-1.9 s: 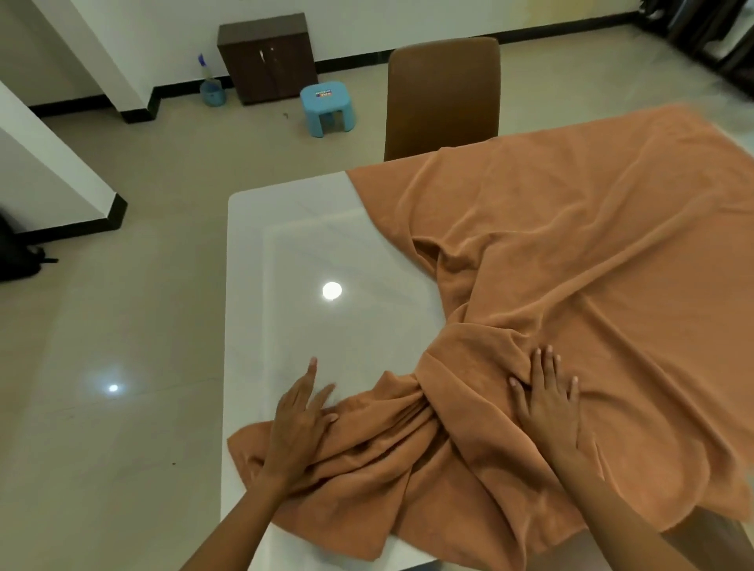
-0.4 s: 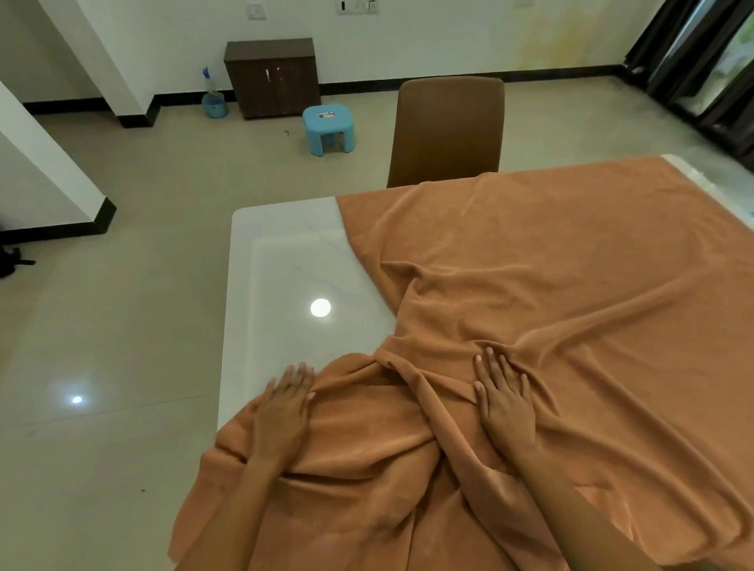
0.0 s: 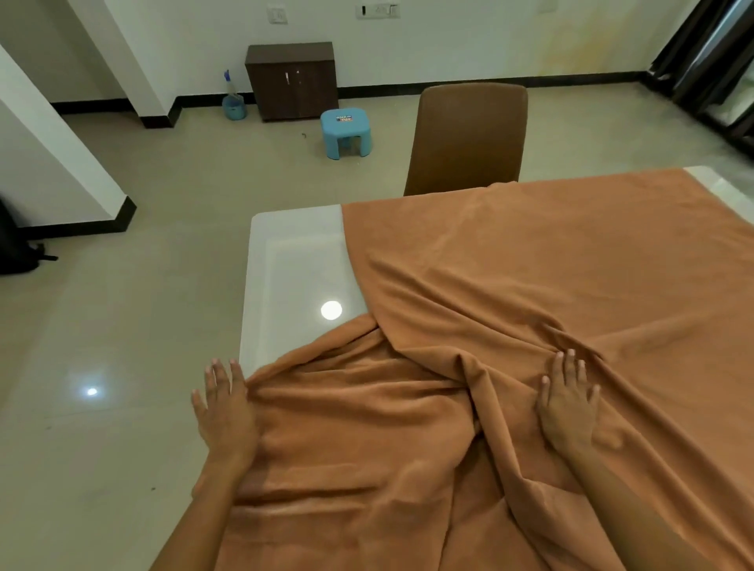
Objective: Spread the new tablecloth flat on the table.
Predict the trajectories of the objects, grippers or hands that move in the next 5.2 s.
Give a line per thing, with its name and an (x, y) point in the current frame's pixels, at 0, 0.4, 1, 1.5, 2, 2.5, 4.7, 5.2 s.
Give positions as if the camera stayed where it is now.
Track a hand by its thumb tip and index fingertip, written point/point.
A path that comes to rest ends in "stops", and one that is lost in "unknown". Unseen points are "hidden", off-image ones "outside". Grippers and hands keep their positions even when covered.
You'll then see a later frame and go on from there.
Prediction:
orange-brown tablecloth: (518, 365) (509, 344) (501, 313) (498, 320) (516, 345) (489, 384) hidden (450, 297)
left hand: (238, 392)/(227, 366) (369, 359)/(344, 335) (337, 337)/(313, 317) (339, 334)/(306, 320) (347, 387)/(326, 368) (331, 416)/(327, 379) unknown
right hand: (548, 378)/(561, 357) (468, 313)/(486, 294) (502, 300)/(531, 286) (504, 289)/(544, 281) (383, 462)/(395, 418) (361, 454)/(374, 429) unknown

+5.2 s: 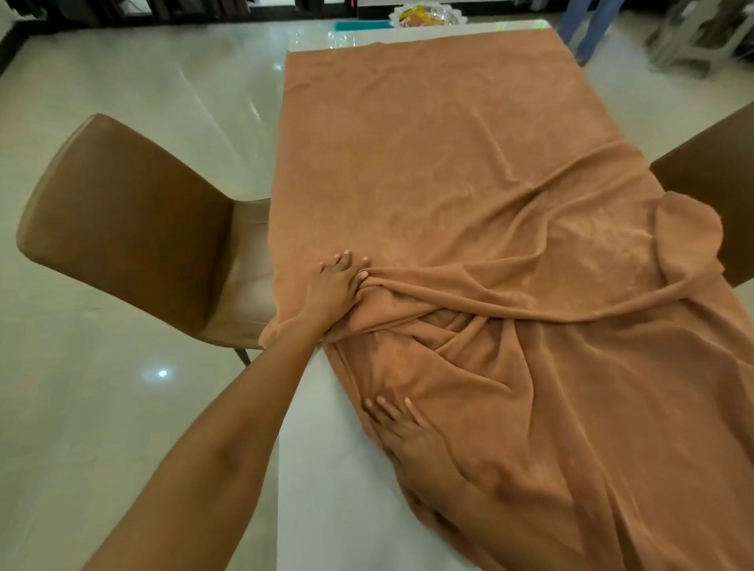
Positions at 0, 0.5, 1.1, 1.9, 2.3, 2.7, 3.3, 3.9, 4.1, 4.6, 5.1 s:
orange-brown tablecloth: (501, 283) (488, 280) (471, 254) (479, 312) (485, 319) (462, 269) (440, 232) (486, 265) (488, 259) (495, 232) (489, 263)
left hand: (362, 276)/(365, 256) (350, 260)/(328, 238) (351, 233)/(335, 210) (367, 486)/(324, 436) (359, 542)/(315, 473) (374, 437)/(335, 397) (369, 349)/(357, 319) (366, 331)/(362, 293) (369, 346)/(358, 307) (445, 368)/(434, 343) (335, 499)/(328, 517)
right hand: (396, 447)/(369, 411) (435, 345)/(429, 328) (403, 245)/(410, 222) (395, 391)/(408, 350) (365, 349)/(379, 308) (370, 283)/(383, 250) (373, 229)/(382, 201) (421, 401)/(405, 374) (448, 340)/(447, 339) (498, 296)/(496, 275) (418, 315)/(415, 296)

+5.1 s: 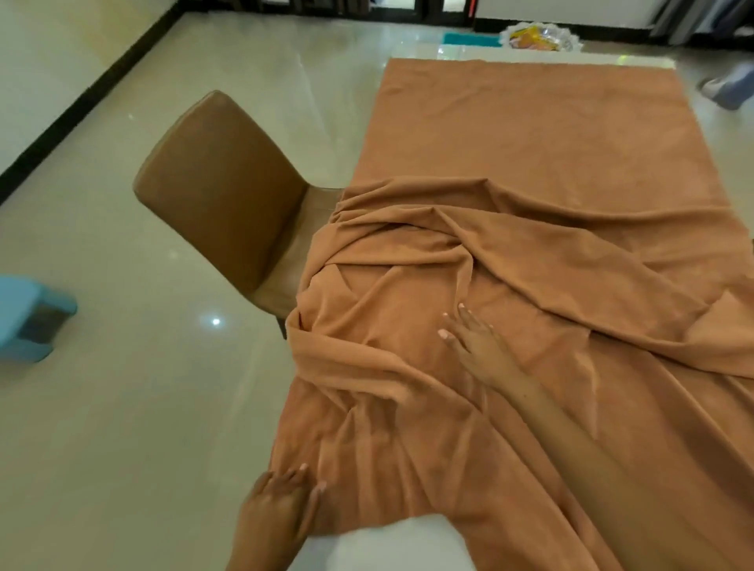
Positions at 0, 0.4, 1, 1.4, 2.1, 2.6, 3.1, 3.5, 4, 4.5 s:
orange-brown tablecloth: (524, 300) (497, 317) (507, 361) (538, 384) (574, 425) (548, 380) (664, 376) (740, 406) (725, 337) (716, 293)
left hand: (317, 472)/(309, 488) (358, 457)/(333, 414) (302, 530)/(277, 472) (375, 559)/(358, 501) outside/(429, 511) outside/(641, 538) outside/(731, 501) outside/(743, 481) outside/(746, 465) outside/(738, 276)
right hand: (442, 333)/(445, 314) (432, 400)/(450, 370) (463, 525)/(503, 489) outside/(511, 534) outside outside outside outside outside outside/(721, 241)

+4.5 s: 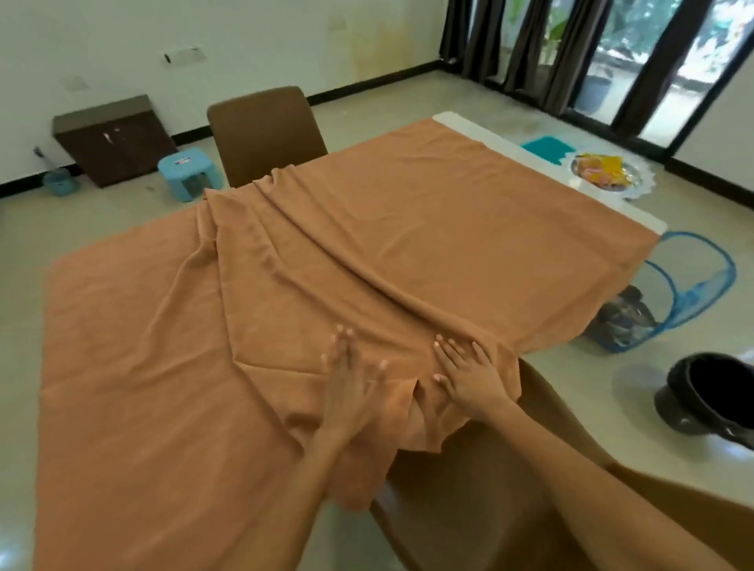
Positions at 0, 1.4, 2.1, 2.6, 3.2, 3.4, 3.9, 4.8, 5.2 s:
orange-brown tablecloth: (295, 300) (460, 257) (488, 210) (496, 201) (506, 188) (503, 186) (486, 196) (482, 198) (490, 194)
left hand: (389, 361)/(353, 328) (489, 308)/(440, 310) (556, 217)/(524, 219) (559, 206)/(534, 211) (602, 189)/(574, 187) (595, 187)/(575, 183) (575, 208)/(549, 209) (565, 227)/(537, 226) (580, 226)/(551, 225)
right hand: (438, 374)/(435, 340) (574, 266)/(550, 249) (598, 234)/(580, 216) (586, 204)/(567, 191) (556, 168)/(534, 167) (554, 171)/(531, 169) (557, 174)/(544, 171) (570, 200)/(555, 189) (590, 204)/(570, 195)

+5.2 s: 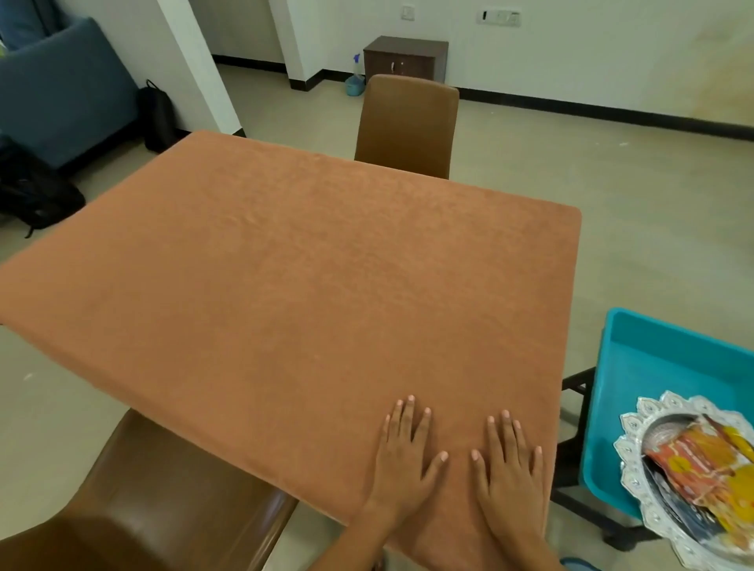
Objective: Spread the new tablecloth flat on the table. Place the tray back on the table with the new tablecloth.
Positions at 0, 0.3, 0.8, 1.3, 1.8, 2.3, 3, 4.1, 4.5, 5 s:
orange-brown tablecloth: (312, 306) (309, 307) (309, 312) (324, 314) (305, 314) (280, 307) stops
ornate silver tray with snack packets: (697, 480) (697, 480) (697, 480) (697, 480) (697, 480) (697, 480) (697, 480) outside (497, 323) (301, 265)
handful of nut shells: hidden hidden hidden hidden hidden hidden (739, 527) outside (557, 335) (339, 252)
left hand: (441, 455)/(426, 416) (429, 440)/(416, 401) (430, 447)/(414, 403) (419, 452)/(413, 410) (422, 463)/(413, 420) (493, 476)/(490, 455) (667, 439)/(646, 412) (626, 374)/(643, 358) (392, 311)/(396, 296) (217, 298)/(216, 281)
right hand: (478, 450)/(496, 417) (474, 445)/(494, 412) (479, 454)/(499, 418) (458, 465)/(478, 432) (454, 483)/(473, 444) (570, 538)/(569, 531) outside outside (602, 376)/(601, 365) (380, 263)/(377, 263)

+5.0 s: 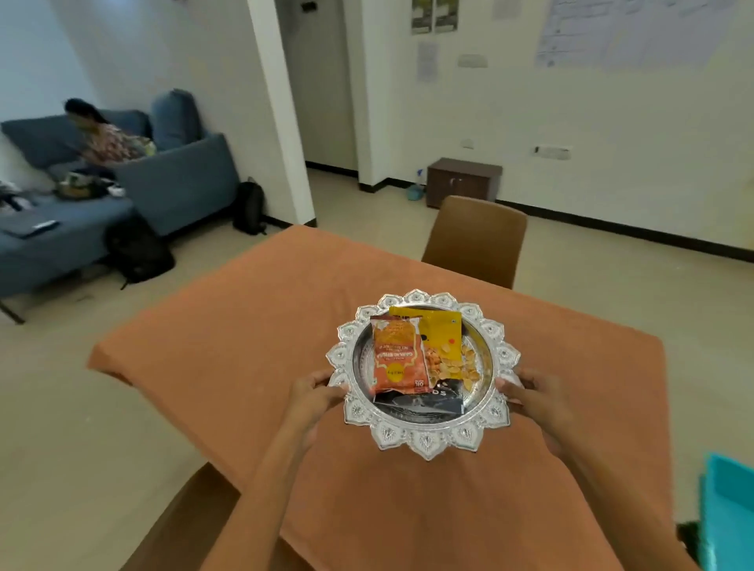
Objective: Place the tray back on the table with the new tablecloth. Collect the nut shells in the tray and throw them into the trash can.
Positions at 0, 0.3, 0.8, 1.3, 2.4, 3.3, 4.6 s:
ornate silver tray with snack packets: (423, 372) (390, 348) (382, 330) stops
handful of nut shells: (463, 367) (425, 344) (418, 332) (419, 333) (408, 339) (356, 337) (380, 341)
left hand: (347, 391)/(350, 376) (326, 370)/(328, 357) (333, 348)/(335, 335) (333, 348)/(331, 335) (359, 317)/(377, 308) (349, 318)/(367, 307) (384, 326)/(386, 322)
right hand: (497, 382)/(494, 381) (455, 357)/(449, 354) (445, 344)/(443, 343) (445, 345)/(449, 341) (396, 324)/(395, 319) (397, 344)/(399, 329) (388, 331)/(375, 325)

